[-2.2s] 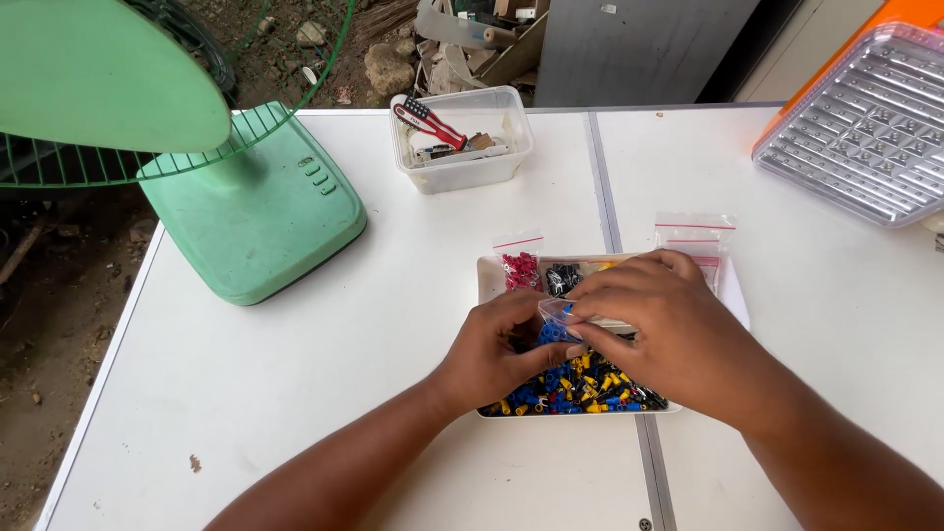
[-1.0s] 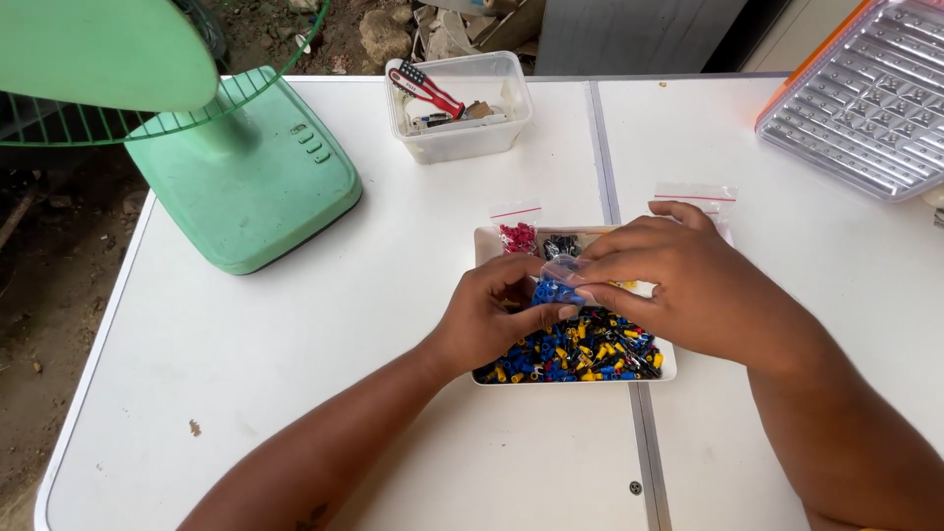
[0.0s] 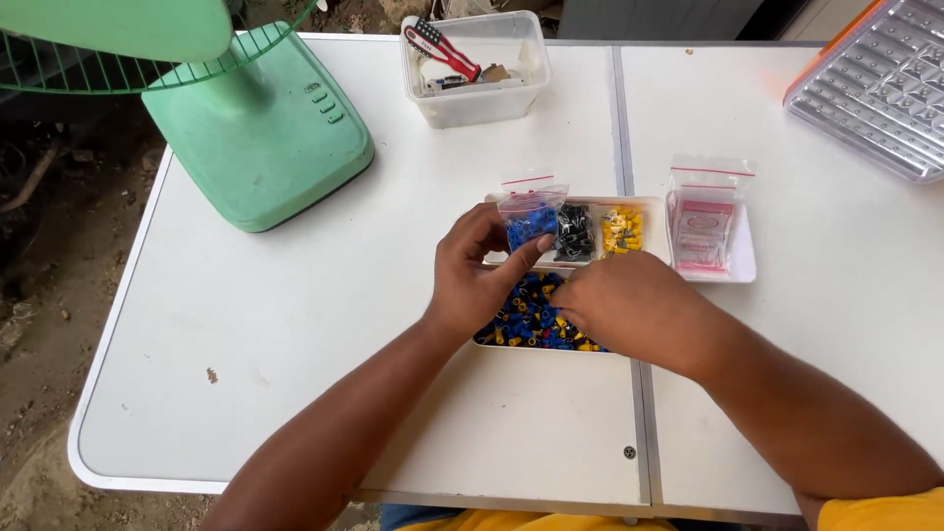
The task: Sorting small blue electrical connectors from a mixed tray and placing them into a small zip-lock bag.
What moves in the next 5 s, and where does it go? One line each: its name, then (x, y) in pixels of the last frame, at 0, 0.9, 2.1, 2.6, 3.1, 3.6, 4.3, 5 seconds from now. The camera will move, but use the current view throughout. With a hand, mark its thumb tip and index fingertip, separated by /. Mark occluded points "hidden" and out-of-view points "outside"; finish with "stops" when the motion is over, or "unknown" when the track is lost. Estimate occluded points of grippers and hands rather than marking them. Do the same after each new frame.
small zip-lock bag of blue connectors: (531, 223) (547, 231) (557, 233) (531, 235) (536, 241) (544, 249) (547, 256) (550, 256)
small blue connector: hidden hidden hidden hidden hidden (567, 274) (560, 234) (562, 228)
left hand: (544, 239)/(528, 213) (552, 245)/(538, 216) (564, 256)/(549, 243) (544, 260)/(536, 228) (538, 264)/(530, 230) (547, 270)/(540, 251) (549, 279)/(544, 248) (549, 280)/(546, 247)
right hand: (565, 317)/(582, 321) (564, 313)/(570, 312) (635, 303)/(629, 310) (582, 324)/(591, 319) (557, 331)/(556, 325) (585, 282)/(578, 267) (583, 234)/(573, 240) (584, 221)/(572, 231)

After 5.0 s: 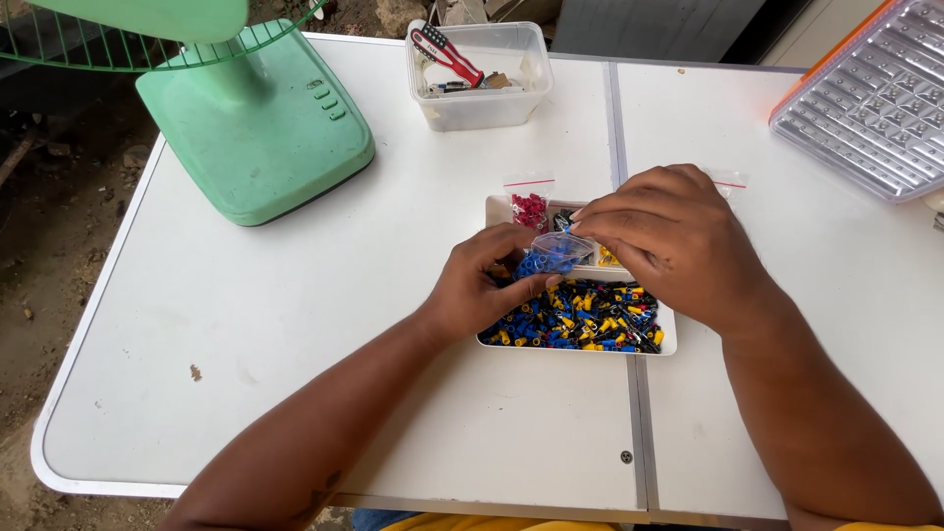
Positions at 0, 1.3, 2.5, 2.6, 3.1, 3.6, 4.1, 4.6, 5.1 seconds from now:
right hand: (592, 220)/(581, 228) (600, 232)/(572, 253) (579, 259)/(577, 258) (581, 260)/(577, 259) (573, 275)/(560, 254) (591, 265)/(595, 247) (594, 316)/(604, 325) (576, 319)/(590, 320) (601, 243)/(604, 250)

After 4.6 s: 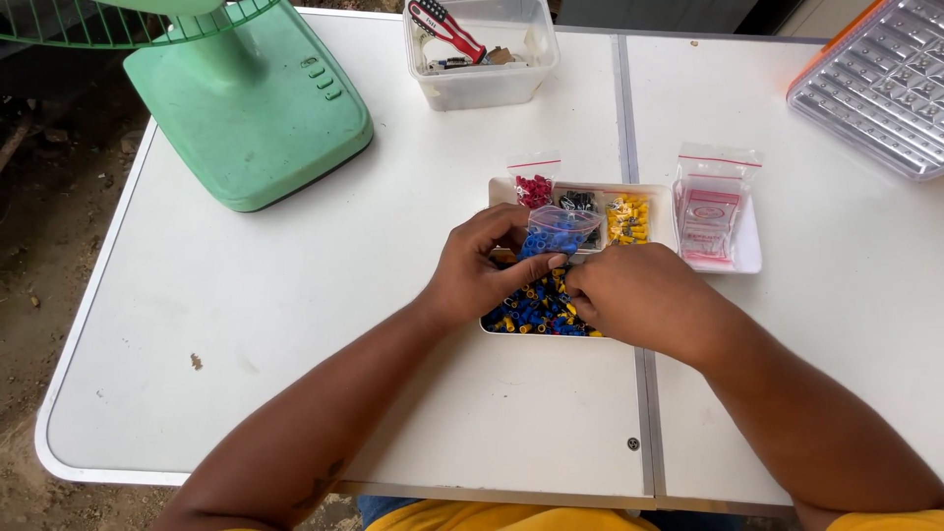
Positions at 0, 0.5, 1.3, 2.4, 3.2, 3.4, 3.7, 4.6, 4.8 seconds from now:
small blue connector: hidden (587, 232) (566, 237) hidden hidden hidden hidden hidden hidden
small blue connector: hidden hidden hidden hidden (550, 287) (569, 240) (571, 218) hidden hidden
left hand: (553, 261)/(548, 218) (561, 271)/(560, 234) (558, 270)/(558, 235) (556, 266)/(554, 229) (548, 256)/(544, 214) (554, 259)/(547, 225) (556, 265)/(555, 229) stops
right hand: (580, 304)/(594, 305) (606, 225)/(609, 232) (581, 231)/(600, 234) (632, 215)/(640, 227) (556, 290)/(557, 284) (579, 248)/(580, 235) (584, 219)/(578, 209) (580, 240)/(571, 220) (576, 235)/(572, 224)

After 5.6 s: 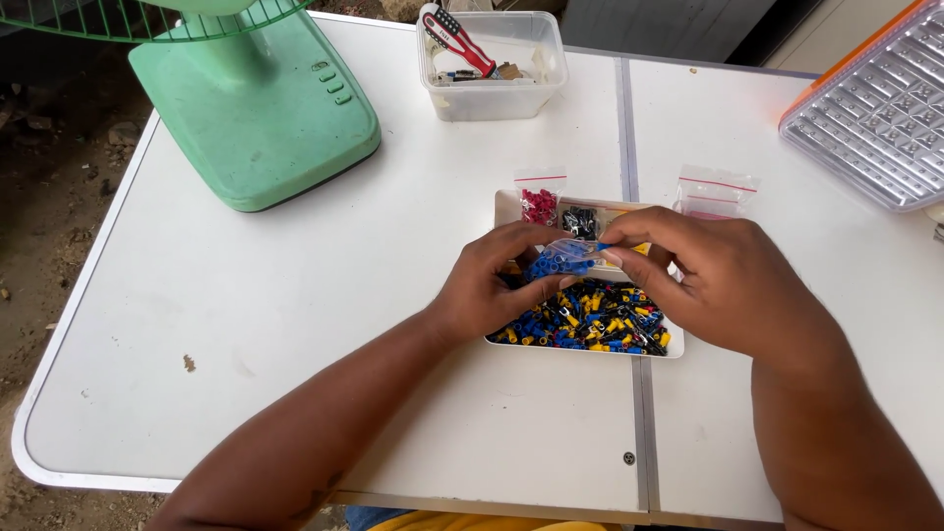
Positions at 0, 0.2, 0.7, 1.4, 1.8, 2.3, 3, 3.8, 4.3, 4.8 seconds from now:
small zip-lock bag of blue connectors: (562, 261) (566, 265) (565, 263) (565, 264) (565, 264) (553, 241) (522, 217) (513, 209) stops
left hand: (565, 282)/(569, 239) (567, 289)/(570, 244) (567, 285)/(568, 241) (566, 284)/(567, 244) (568, 286)/(570, 248) (558, 265)/(549, 236) (529, 232)/(514, 194) (520, 223)/(505, 192) stops
right hand: (616, 262)/(611, 244) (614, 253)/(609, 236) (617, 254)/(621, 231) (623, 243)/(620, 242) (620, 238)/(620, 245) (669, 216)/(665, 210) (569, 263)/(547, 271) (537, 264)/(521, 263) (545, 281)/(530, 259) (560, 274)/(557, 267)

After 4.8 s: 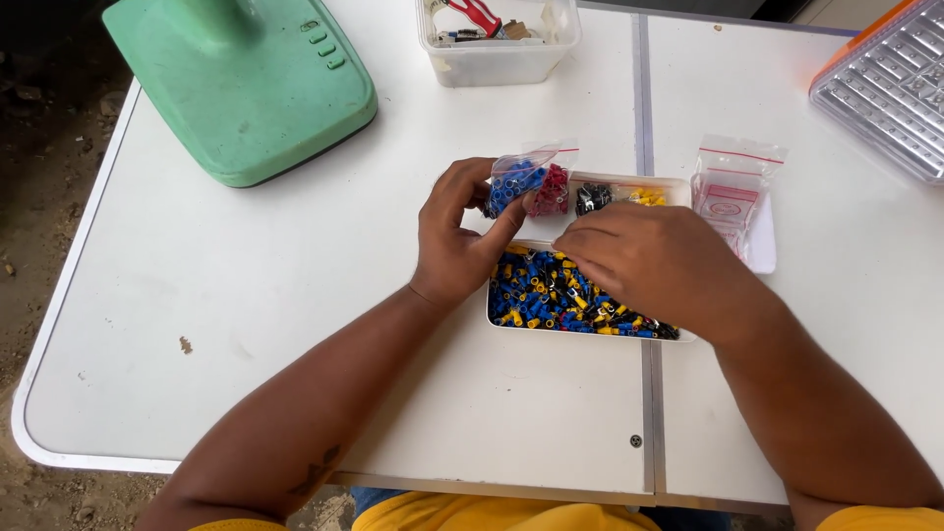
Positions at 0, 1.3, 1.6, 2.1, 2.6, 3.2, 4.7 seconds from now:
small zip-lock bag of blue connectors: (515, 183) (558, 230) (560, 229) (565, 222) (562, 232) (562, 231) (512, 170)
left hand: (524, 200)/(508, 164) (565, 250)/(563, 216) (565, 250)/(563, 214) (561, 244)/(557, 213) (566, 251)/(563, 214) (562, 249)/(565, 216) (527, 194)/(506, 155)
right hand: (571, 253)/(568, 246) (607, 206)/(601, 207) (625, 211)/(607, 215) (590, 230)/(599, 194) (596, 240)/(590, 224) (594, 240)/(585, 236) (553, 269)/(560, 262)

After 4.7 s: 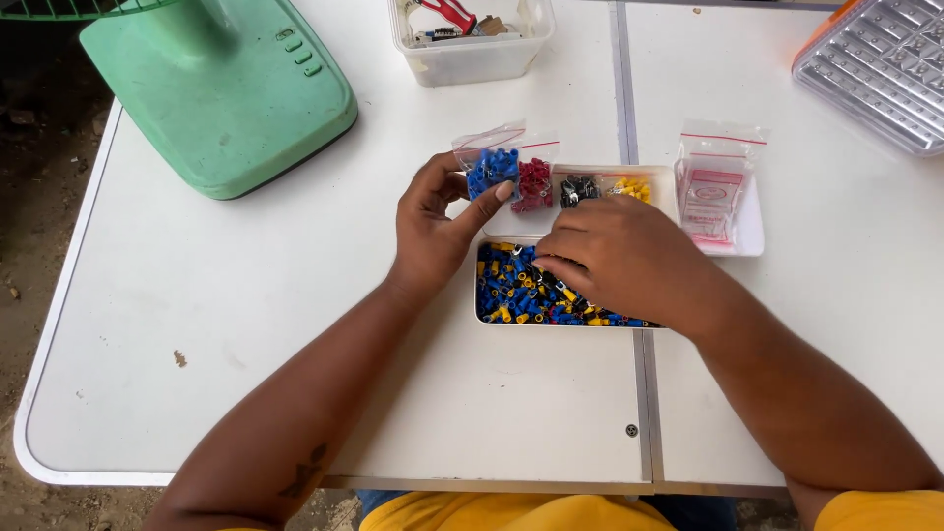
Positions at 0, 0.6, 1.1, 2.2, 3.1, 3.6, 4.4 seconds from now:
small zip-lock bag of blue connectors: (491, 167) (503, 180) (520, 188) (543, 217) (549, 213) (565, 222) (546, 221)
small blue connector: hidden hidden (599, 205) (567, 201) hidden hidden hidden
left hand: (507, 190)/(485, 152) (512, 197)/(495, 161) (524, 209)/(498, 134) (548, 241)/(552, 177) (559, 256)/(550, 186) (557, 275)/(540, 175) (545, 235)/(542, 208)
right hand: (538, 263)/(546, 255) (525, 273)/(528, 261) (603, 215)/(602, 201) (579, 214)/(575, 193) (582, 218)/(582, 211) (583, 214)/(589, 208) (622, 296)/(600, 283)

